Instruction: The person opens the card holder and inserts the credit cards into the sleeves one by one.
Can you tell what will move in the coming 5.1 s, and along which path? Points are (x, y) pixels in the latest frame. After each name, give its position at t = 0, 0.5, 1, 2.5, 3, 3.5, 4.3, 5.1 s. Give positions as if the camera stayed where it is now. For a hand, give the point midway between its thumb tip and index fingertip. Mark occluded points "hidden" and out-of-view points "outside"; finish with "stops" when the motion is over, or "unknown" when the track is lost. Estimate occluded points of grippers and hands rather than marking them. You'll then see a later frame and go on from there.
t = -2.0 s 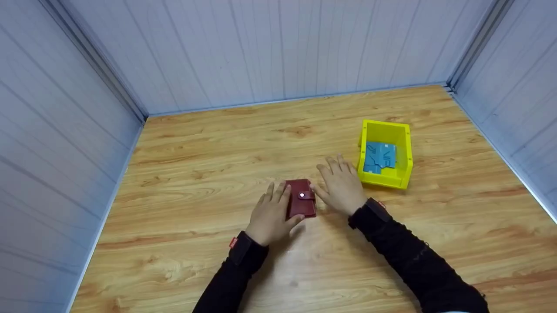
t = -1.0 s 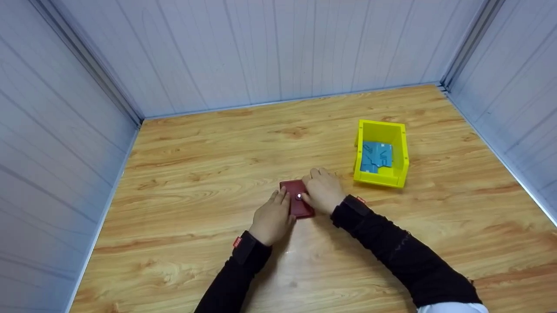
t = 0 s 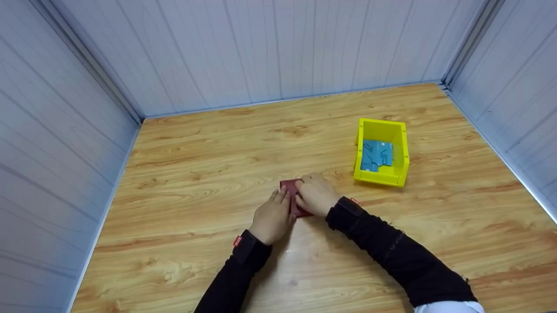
left hand: (289, 202) (289, 202) (290, 203) (288, 203) (288, 203) (297, 203) (311, 207) (311, 207)
right hand: (296, 191) (298, 192) (300, 193) (324, 186) (327, 191) (323, 195) stops

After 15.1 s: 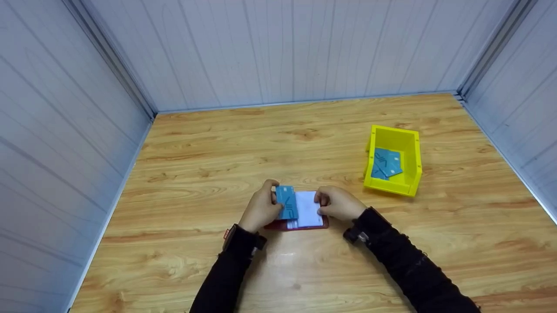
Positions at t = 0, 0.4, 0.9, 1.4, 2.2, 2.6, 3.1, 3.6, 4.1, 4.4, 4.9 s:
blue VIP credit card: (286, 203) (288, 206) (287, 203) (288, 204) (290, 209) (295, 209) (301, 209) (306, 211) stops
left hand: (277, 193) (279, 197) (277, 194) (278, 195) (282, 201) (285, 201) (290, 205) (292, 210) (296, 208) (289, 204) (280, 212)

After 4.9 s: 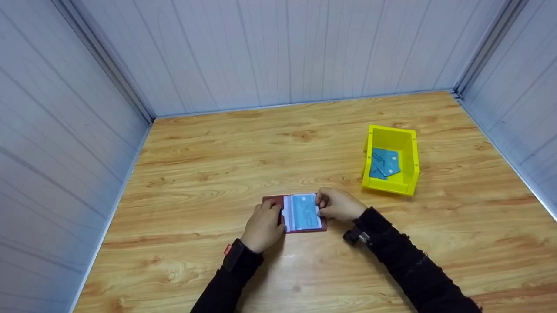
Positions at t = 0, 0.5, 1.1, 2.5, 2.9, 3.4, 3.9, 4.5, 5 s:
blue VIP credit card: (386, 163) (386, 163) (386, 163) (377, 160) (379, 157) (379, 140) (336, 167) (319, 199) (321, 199)
right hand: (316, 208) (336, 172) (381, 147) (380, 166) (385, 159) (381, 135) (340, 160) (323, 192) (324, 192)

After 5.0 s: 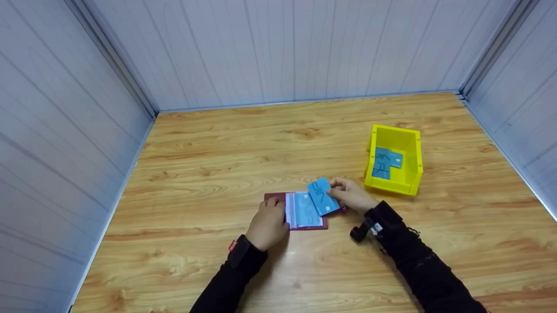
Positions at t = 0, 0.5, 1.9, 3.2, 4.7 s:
blue VIP credit card: (305, 210) (311, 210) (309, 205) (284, 210) (282, 209)
blue VIP credit card: (323, 197) (324, 197) (326, 196) (313, 202) (299, 207)
left hand: (282, 213) (305, 208) (308, 207) (268, 198) (267, 203)
right hand: (325, 190) (325, 190) (327, 189) (317, 195) (302, 203)

